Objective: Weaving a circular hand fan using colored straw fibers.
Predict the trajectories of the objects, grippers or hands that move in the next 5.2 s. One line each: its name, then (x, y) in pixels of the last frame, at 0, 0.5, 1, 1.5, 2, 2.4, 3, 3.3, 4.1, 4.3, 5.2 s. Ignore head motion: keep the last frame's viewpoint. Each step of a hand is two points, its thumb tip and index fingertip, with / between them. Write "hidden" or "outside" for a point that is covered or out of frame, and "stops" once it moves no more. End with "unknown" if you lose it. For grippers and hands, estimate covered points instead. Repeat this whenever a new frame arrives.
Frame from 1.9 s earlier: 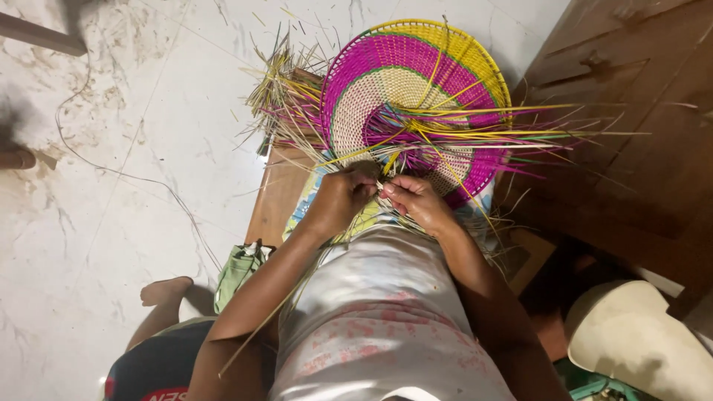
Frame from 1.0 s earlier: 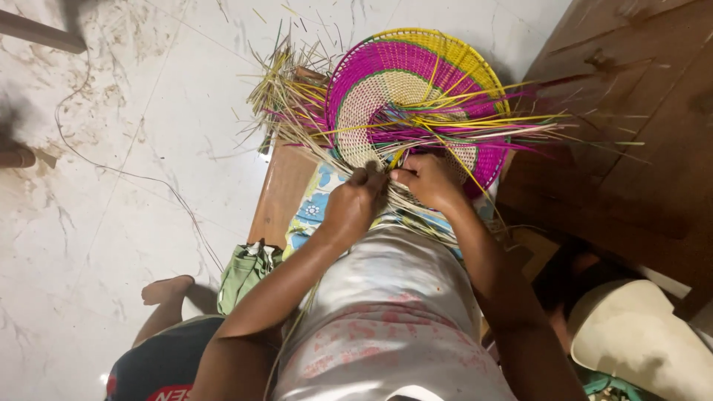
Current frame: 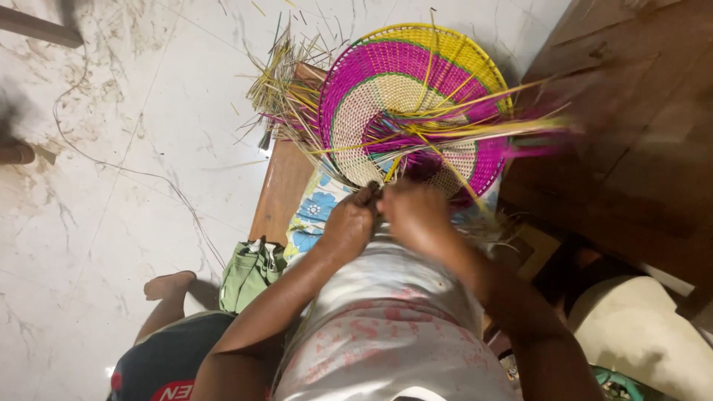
pink, yellow and cream woven straw fan: (416, 116) (417, 121) (433, 99) (438, 97) (440, 100) (446, 91) stops
left hand: (377, 212)/(384, 196) (382, 217)/(383, 203) (382, 185)/(386, 174) (254, 272)/(257, 270) (377, 182)/(373, 166) (366, 185)/(362, 184) (375, 161)/(366, 145) (337, 116)/(337, 114) (330, 162)/(328, 158) (299, 135)/(303, 130) (394, 150)/(392, 159)
right hand: (386, 209)/(392, 208) (380, 234)/(375, 214) (393, 176)/(374, 147) (385, 167)/(369, 142) (385, 169)/(370, 142) (386, 172)/(367, 159) (386, 178)/(370, 173) (387, 175)/(370, 172) (388, 180)/(368, 171) (385, 178)/(368, 171) (396, 182)/(371, 174)

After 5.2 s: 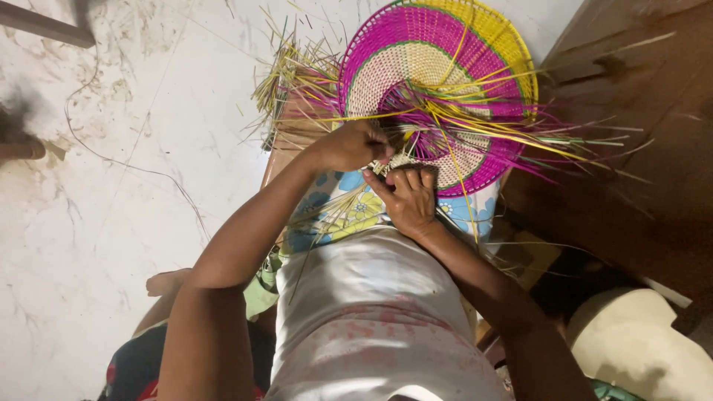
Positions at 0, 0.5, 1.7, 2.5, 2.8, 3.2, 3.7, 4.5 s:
left hand: (388, 153)/(386, 162) (382, 160)/(374, 163) (386, 175)/(384, 163) (377, 176)/(367, 151) (372, 180)/(352, 149) (374, 178)/(361, 154) (371, 152)/(368, 145) (377, 147)/(377, 149)
right hand: (390, 184)/(365, 176) (390, 184)/(363, 176) (395, 168)/(397, 172) (391, 168)/(390, 173) (398, 173)/(395, 172) (394, 170)/(394, 172) (393, 176)/(393, 174) (392, 182)/(395, 175)

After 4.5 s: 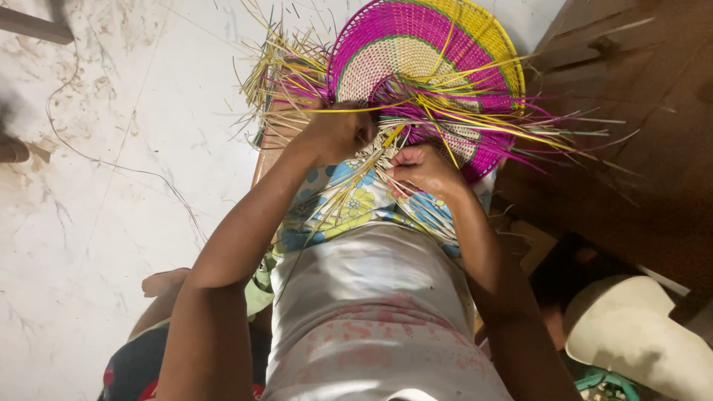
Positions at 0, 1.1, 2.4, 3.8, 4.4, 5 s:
left hand: (371, 141)/(371, 143) (393, 121)/(389, 137) (398, 136)/(401, 134) (399, 159)/(392, 155) (392, 159)/(386, 160) (382, 182)/(378, 173)
right hand: (387, 176)/(390, 169) (398, 170)/(401, 174) (424, 142)/(428, 142) (493, 219)/(496, 236) (390, 160)/(399, 162) (395, 155)/(396, 161)

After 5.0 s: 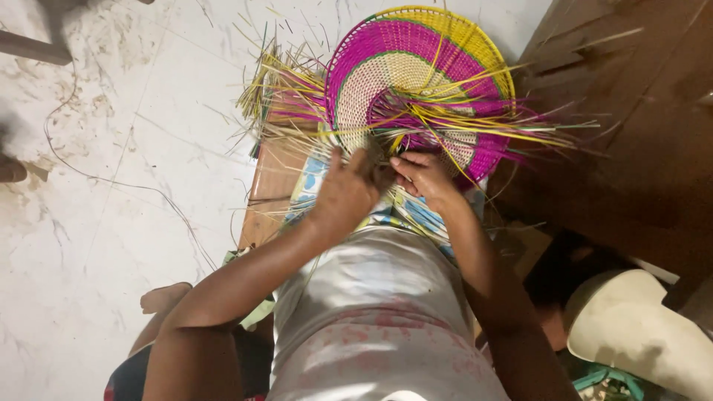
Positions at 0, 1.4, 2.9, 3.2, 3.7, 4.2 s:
left hand: (375, 188)/(372, 179) (382, 190)/(389, 168) (377, 177)/(382, 174) (355, 178)/(354, 174) (374, 201)/(364, 186) (370, 202)/(365, 205)
right hand: (388, 162)/(389, 168) (395, 166)/(392, 176) (387, 175)/(390, 172) (400, 165)/(409, 164) (402, 167)/(409, 164) (384, 180)/(390, 184)

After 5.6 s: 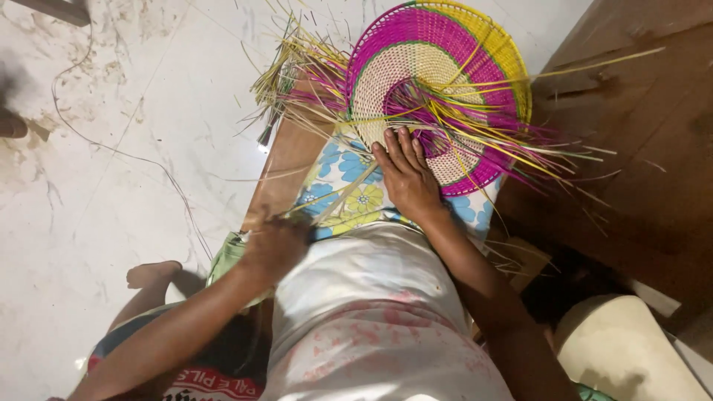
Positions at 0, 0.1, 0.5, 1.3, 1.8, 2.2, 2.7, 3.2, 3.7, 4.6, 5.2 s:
left hand: (307, 239)/(304, 227) (263, 259)/(266, 246) (348, 158)/(348, 153) (390, 165)/(386, 166) (391, 172)/(393, 174) (412, 185)/(408, 193) outside (371, 163)/(371, 160) (376, 157)/(379, 150) (374, 160)/(367, 150) (376, 171)/(378, 167)
right hand: (385, 167)/(373, 145) (384, 168)/(372, 146) (385, 169)/(376, 148) (389, 178)/(401, 149) (398, 192)/(402, 190) (393, 172)/(394, 177) (393, 178)/(395, 187) (415, 195)/(418, 201) (475, 226)/(487, 196) (394, 172)/(395, 174) (395, 167)/(387, 176)

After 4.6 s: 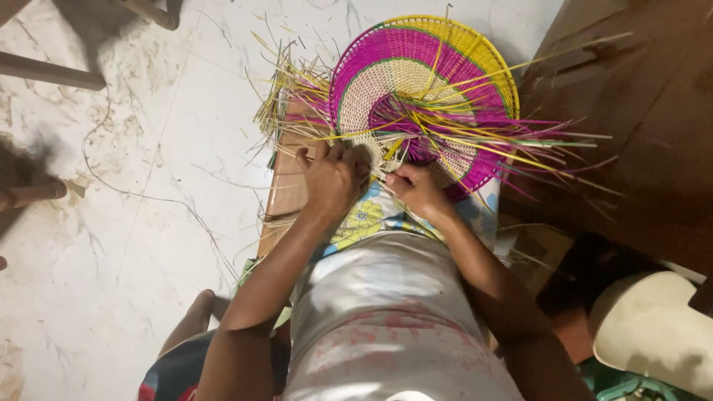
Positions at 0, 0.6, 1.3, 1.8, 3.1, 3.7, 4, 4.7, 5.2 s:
pink, yellow and cream woven straw fan: (424, 109) (425, 106) (417, 110) (413, 114) (405, 108) (390, 106) (392, 103) (385, 101) (383, 104)
left hand: (366, 172)/(358, 164) (366, 184)/(368, 180) (348, 208)/(347, 205) (326, 192)/(328, 184) (358, 210)/(360, 186) (361, 203)/(354, 196) (360, 216)/(361, 196) (365, 212)/(364, 195) (364, 208)/(363, 199)
right hand: (390, 180)/(392, 181) (389, 175)/(384, 184) (376, 196)/(378, 195) (375, 193)/(375, 189) (373, 174)/(373, 173) (365, 177)/(366, 174) (374, 179)/(377, 180) (361, 151)/(373, 148) (357, 259)/(359, 255)

